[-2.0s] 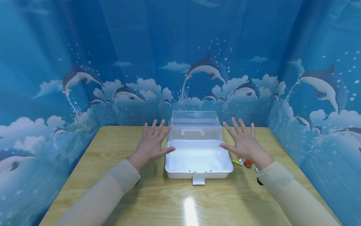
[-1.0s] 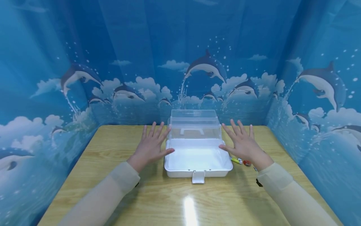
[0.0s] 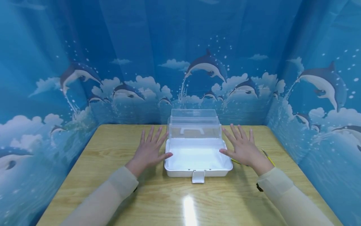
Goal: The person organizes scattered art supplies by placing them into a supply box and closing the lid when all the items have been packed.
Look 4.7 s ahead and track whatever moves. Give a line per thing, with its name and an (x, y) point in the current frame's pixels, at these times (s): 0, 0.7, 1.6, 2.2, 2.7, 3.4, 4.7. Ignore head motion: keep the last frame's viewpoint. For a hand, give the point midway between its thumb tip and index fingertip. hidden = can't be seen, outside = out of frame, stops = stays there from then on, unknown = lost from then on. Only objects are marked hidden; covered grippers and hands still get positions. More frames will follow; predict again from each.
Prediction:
left hand: (169, 143) (170, 146) (171, 149) (172, 152) stops

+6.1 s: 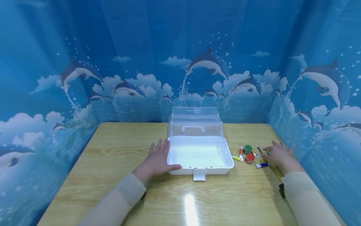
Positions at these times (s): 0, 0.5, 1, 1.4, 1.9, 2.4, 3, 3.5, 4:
yellow paintbrush with broad tip: (272, 169) (272, 169) (270, 167) (271, 167) (269, 164) (266, 155) (261, 144) (258, 140) (252, 138)
right hand: (263, 153) (263, 158) (261, 161) (262, 160) (263, 159) (264, 157) (260, 149) (252, 144) (244, 140)

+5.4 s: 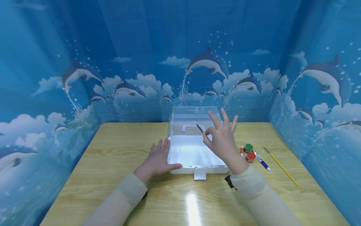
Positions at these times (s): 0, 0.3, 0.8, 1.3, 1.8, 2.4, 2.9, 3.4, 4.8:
yellow paintbrush with broad tip: (208, 137) (202, 143) (200, 150) (201, 155) (201, 158) (200, 161) (200, 165) (199, 160) (203, 160)
right hand: (205, 136) (202, 143) (199, 151) (199, 156) (199, 159) (196, 163) (196, 164) (197, 162) (206, 153)

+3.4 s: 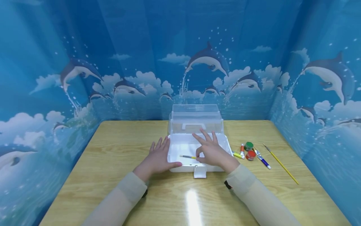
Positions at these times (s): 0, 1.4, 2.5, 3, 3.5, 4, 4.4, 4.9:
right hand: (197, 161) (206, 151) (226, 146) (238, 145) (246, 144) (253, 144) (260, 146) (266, 150)

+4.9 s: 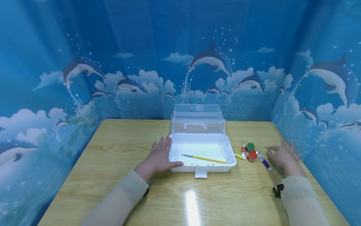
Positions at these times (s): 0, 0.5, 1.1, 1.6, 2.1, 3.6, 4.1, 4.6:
yellow paintbrush with fine tip: (270, 151) (270, 151) (270, 159) (268, 159) (268, 156) (262, 150) (250, 149) (238, 147)
right hand: (268, 151) (270, 156) (273, 162) (272, 161) (271, 159) (251, 142) (240, 141) (232, 139)

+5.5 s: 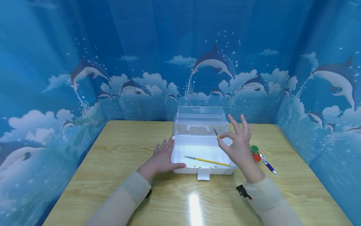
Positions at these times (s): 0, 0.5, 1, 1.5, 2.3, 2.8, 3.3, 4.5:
yellow paintbrush with fine tip: (224, 145) (213, 149) (207, 155) (206, 158) (205, 161) (205, 165) stops
right hand: (219, 139) (209, 146) (204, 154) (204, 159) (203, 162) (203, 162) (204, 161) (219, 155)

